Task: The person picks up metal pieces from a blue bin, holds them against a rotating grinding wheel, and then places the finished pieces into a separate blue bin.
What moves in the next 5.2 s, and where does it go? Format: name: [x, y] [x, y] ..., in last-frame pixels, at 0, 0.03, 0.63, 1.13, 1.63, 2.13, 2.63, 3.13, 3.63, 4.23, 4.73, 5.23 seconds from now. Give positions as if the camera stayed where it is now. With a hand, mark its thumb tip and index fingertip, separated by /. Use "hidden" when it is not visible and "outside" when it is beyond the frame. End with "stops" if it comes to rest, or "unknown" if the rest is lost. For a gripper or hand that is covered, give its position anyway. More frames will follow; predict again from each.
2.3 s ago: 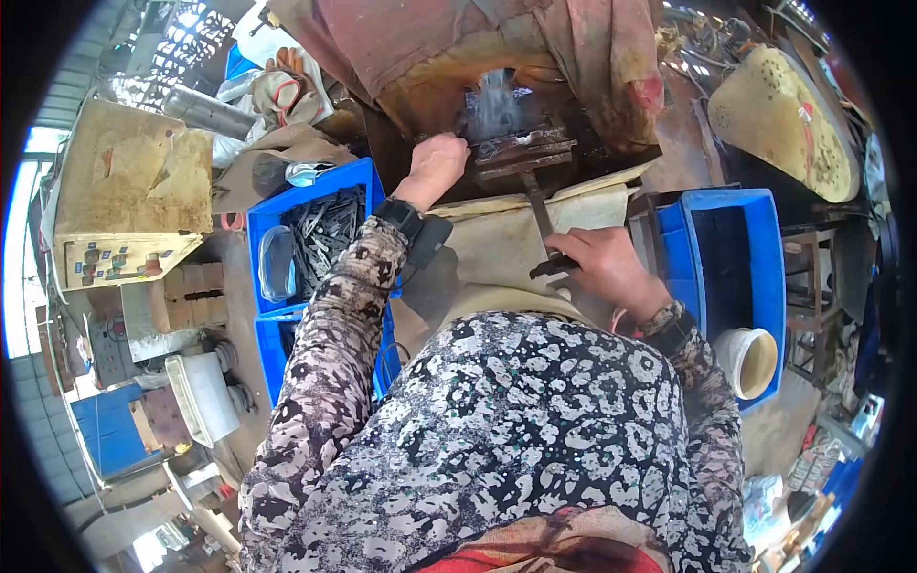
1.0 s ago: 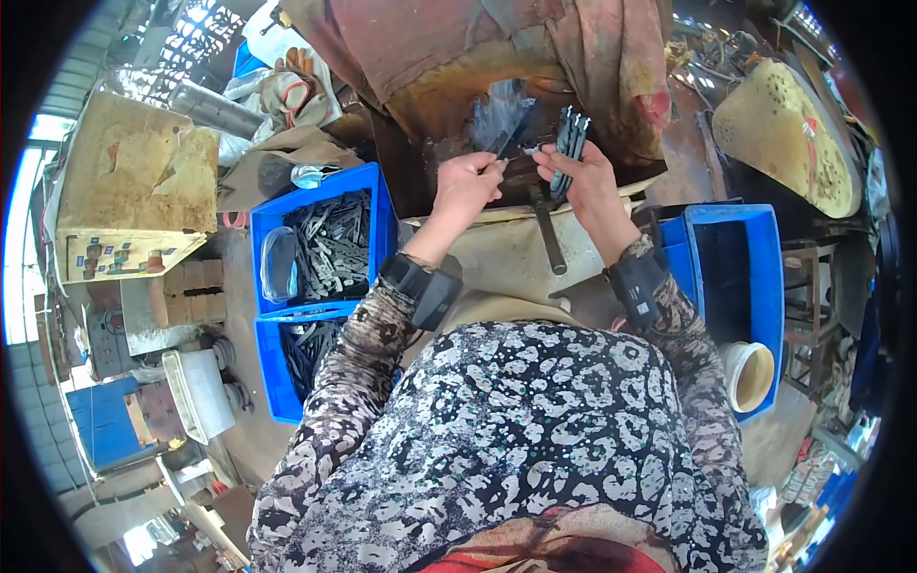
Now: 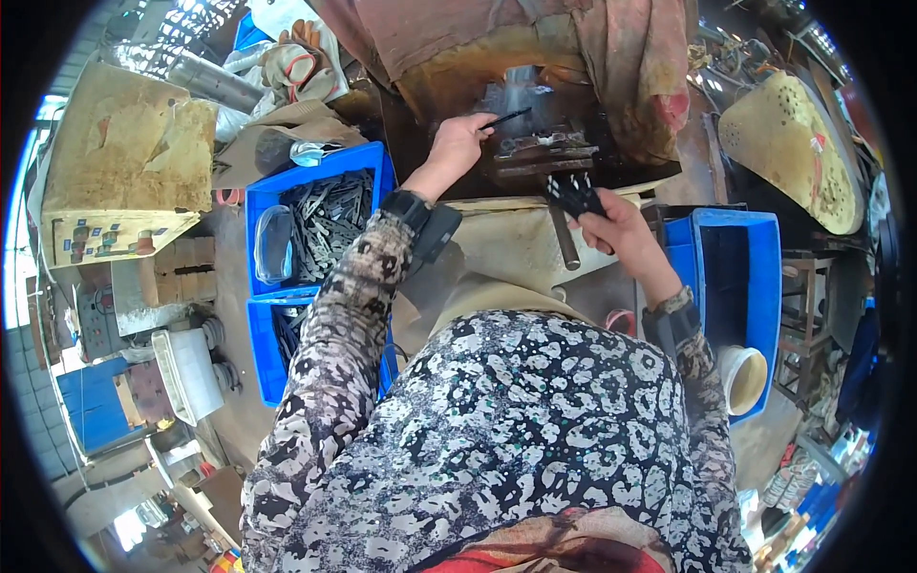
bundle of dark metal pieces: [576, 198] [575, 206] [619, 222] [633, 215] [640, 223] [643, 221] [621, 173] [585, 162] [585, 167] [586, 154] [636, 140] [653, 141]
hinged metal grinding jig with lever handle: [549, 172] [549, 172] [549, 172] [548, 166] [538, 104] [528, 97] [545, 98] stops
flat dark metal piece: [503, 119] [506, 122] [527, 142] [531, 138] hidden hidden hidden hidden hidden hidden hidden hidden
left hand: [478, 134]/[496, 117] [478, 132]/[496, 119] [486, 148]/[510, 138] [559, 253]/[577, 245] [534, 27]/[527, 7] [508, 4]/outside [556, 135]/[556, 135] [557, 153]/[560, 155] [565, 155]/[565, 160] [511, 163]/[517, 156] [343, 256]/[343, 250] [383, 244]/[381, 240]
right hand: [585, 217]/[580, 214] [584, 229]/[579, 226] [615, 234]/[609, 232] [630, 219]/[627, 215] [634, 229]/[632, 222] [633, 227]/[634, 222] [616, 183]/[612, 172] [589, 166]/[582, 154] [588, 171]/[579, 160] [585, 161]/[579, 155] [632, 144]/[627, 138] [646, 143]/[642, 139]

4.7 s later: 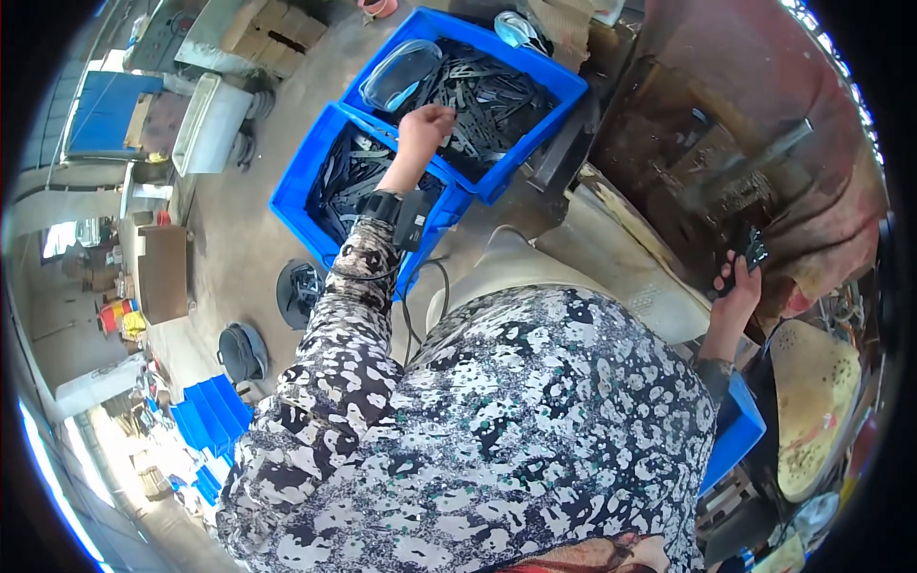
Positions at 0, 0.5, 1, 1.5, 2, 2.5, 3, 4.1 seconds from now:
bundle of dark metal pieces: [745, 258] [754, 270] [751, 257] [742, 263] [738, 252] [734, 252] [724, 244] [715, 239]
flat dark metal piece: hidden hidden hidden [494, 110] [654, 116] [686, 163] [678, 184] [676, 186]
left hand: [451, 118]/[454, 114] [486, 140]/[485, 135] [506, 137]/[495, 137] [495, 108]/[489, 114] [637, 138]/[649, 112] [662, 183]/[674, 190] [654, 191]/[661, 195] [654, 194]/[659, 198]
right hand: [741, 257]/[740, 250] [750, 267]/[749, 262] [740, 265]/[741, 261] [733, 267]/[733, 266] [728, 258]/[729, 255] [724, 259]/[726, 256] [713, 256]/[716, 252] [708, 254]/[713, 252]

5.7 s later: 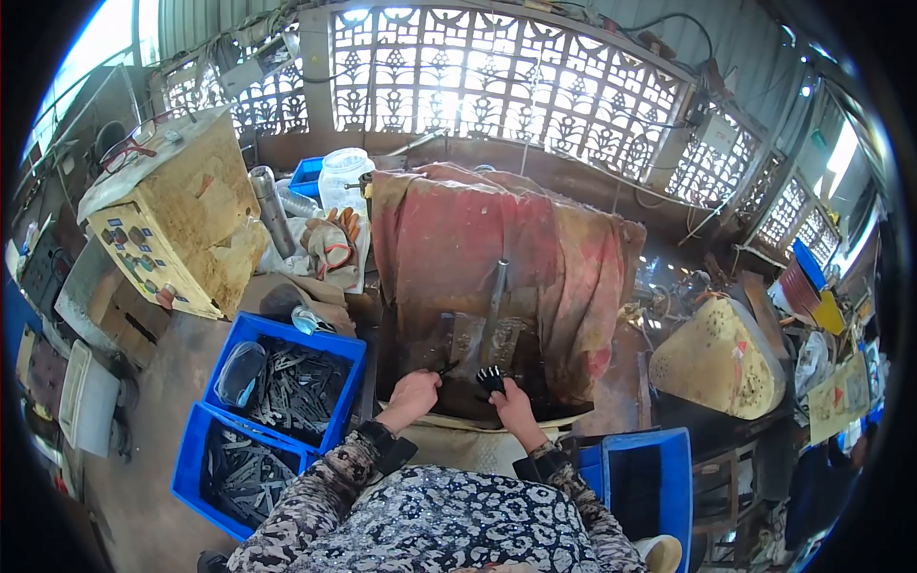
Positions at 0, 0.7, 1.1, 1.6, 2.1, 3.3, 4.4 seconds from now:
bundle of dark metal pieces: [491, 381] [494, 383] [557, 271] [516, 254] stops
right hand: [493, 393]/[499, 388] [490, 396]/[498, 395] [540, 282]/[546, 277] [505, 262]/[517, 255] [505, 264]/[514, 259] stops

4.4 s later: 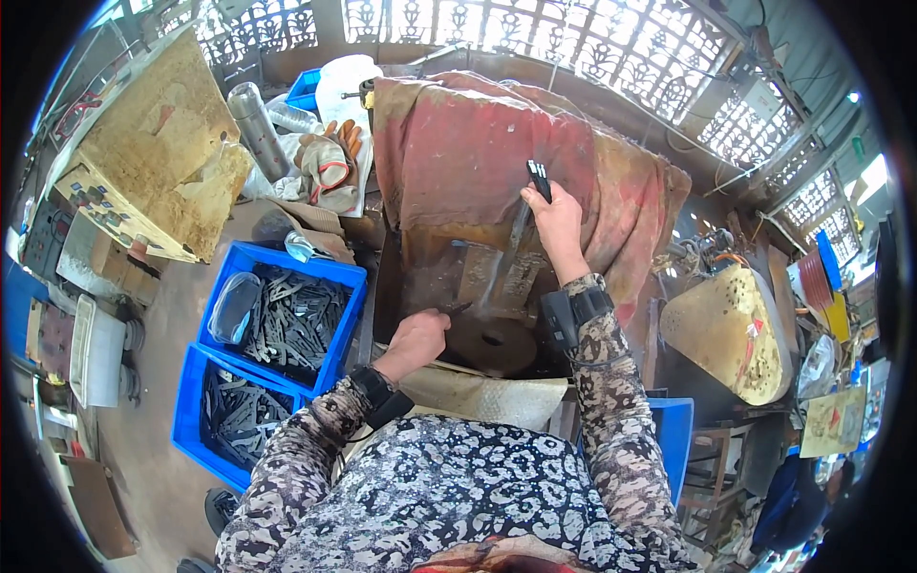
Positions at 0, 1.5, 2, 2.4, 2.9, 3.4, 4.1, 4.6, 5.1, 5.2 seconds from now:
bundle of dark metal pieces: [540, 180] [538, 180] [539, 181] [539, 172] [553, 183] [526, 379] [523, 416] [545, 326] [529, 327] [521, 330]
hinged metal grinding jig with lever handle: [500, 275] [501, 274] [502, 278] [500, 273] [502, 281] [495, 335] [493, 364] stops
flat dark metal piece: hidden hidden hidden hidden hidden [479, 286] [474, 301] [500, 302] [519, 315] [513, 334]
flat dark metal piece: [456, 311] [455, 312] [454, 315] [454, 307] [455, 314] hidden hidden [489, 297] [496, 304] [506, 305]
left hand: [438, 331]/[445, 330] [438, 332]/[445, 331] [437, 336]/[444, 333] [439, 329]/[442, 327] [440, 315]/[449, 313] [448, 285]/[457, 280] [448, 311]/[444, 311] [490, 319]/[483, 315] [497, 330]/[492, 321] [496, 316]/[491, 312]
right hand: [526, 193]/[535, 190] [525, 194]/[533, 191] [525, 194]/[532, 190] [523, 186]/[529, 186] [534, 195]/[541, 198] [520, 379]/[529, 363] [511, 422]/[516, 410] [534, 327]/[532, 318] [522, 324]/[515, 315] [514, 329]/[507, 320]

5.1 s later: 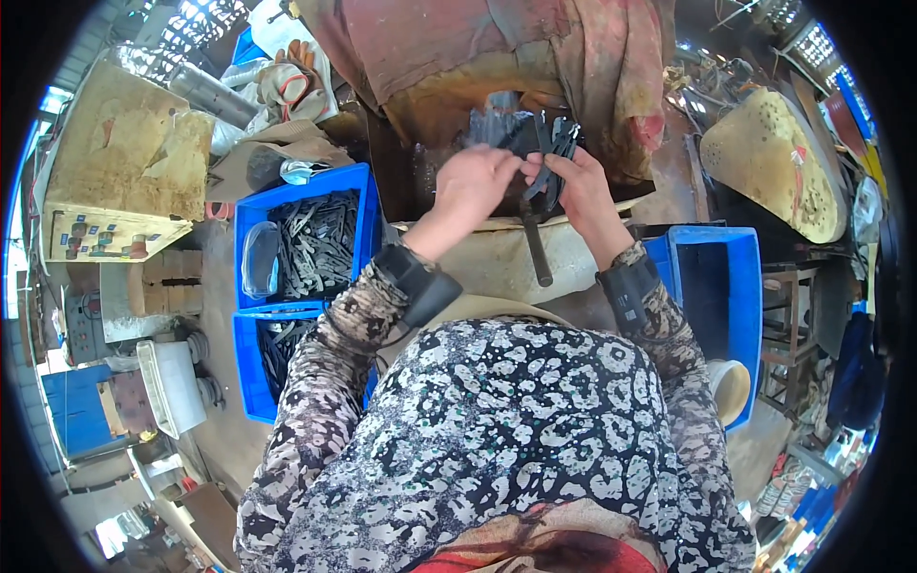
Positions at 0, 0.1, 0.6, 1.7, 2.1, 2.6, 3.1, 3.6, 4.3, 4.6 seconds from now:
bundle of dark metal pieces: [559, 158] [551, 162] [557, 165] [559, 276] [554, 285] [576, 177] [526, 1] [521, 12] [546, 92] [571, 105]
hinged metal grinding jig with lever handle: [524, 201] [524, 201] [524, 201] [524, 201] [530, 191] [517, 154] [520, 107] [525, 130] [514, 63] [514, 63]
flat dark metal piece: [543, 146] [544, 169] hidden hidden hidden hidden hidden hidden hidden hidden
flat dark metal piece: [513, 140] [525, 140] [515, 160] [506, 158] [508, 163] [486, 138] hidden hidden hidden hidden
left hand: [523, 168]/[515, 161] [518, 154]/[512, 153] [505, 145]/[505, 148] [476, 164]/[498, 156] [471, 166]/[494, 161] [454, 182]/[467, 171] [464, 188]/[479, 176] [471, 203]/[481, 198] [554, 96]/[562, 102] [569, 96]/[578, 99]
right hand: [550, 156]/[540, 149] [542, 162]/[532, 155] [549, 161]/[536, 160] [544, 299]/[544, 283] [544, 297]/[542, 278] [552, 198]/[553, 181] [523, 23]/[532, 29] [510, 28]/[519, 31] [536, 118]/[537, 125] [566, 121]/[578, 108]

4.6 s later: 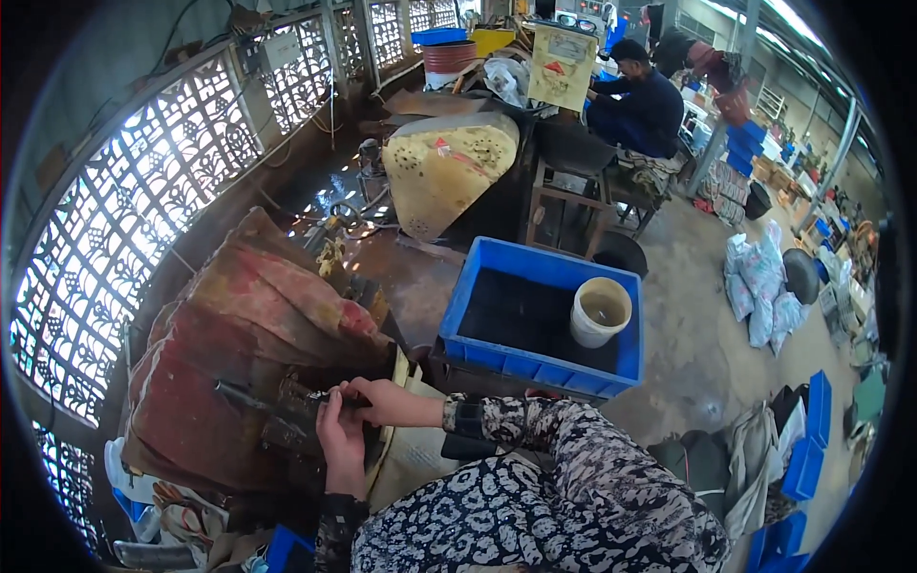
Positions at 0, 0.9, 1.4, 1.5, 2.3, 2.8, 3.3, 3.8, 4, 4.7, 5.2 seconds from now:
bundle of dark metal pieces: [341, 400] [460, 358] [508, 338] [498, 333] [401, 387] [393, 385] [384, 390] [424, 333] [432, 326] [432, 331] [435, 322]
left hand: [332, 396]/[338, 388] [344, 411]/[334, 397] [337, 419]/[322, 401] [338, 414]/[326, 397] [382, 385]/[384, 382] [379, 392]/[381, 381] [372, 392]/[372, 388] [345, 403]/[350, 395] [338, 414]/[343, 405] [328, 428]/[333, 420] [300, 451]/[304, 443]
right hand: [355, 416]/[346, 394] [532, 348]/[533, 349] [518, 347]/[516, 348] [512, 340]/[509, 340] [417, 398]/[417, 395] [411, 401]/[416, 403] [399, 410]/[403, 410] [424, 345]/[421, 347] [432, 337]/[429, 341] [430, 333]/[436, 337] [433, 329]/[446, 332]

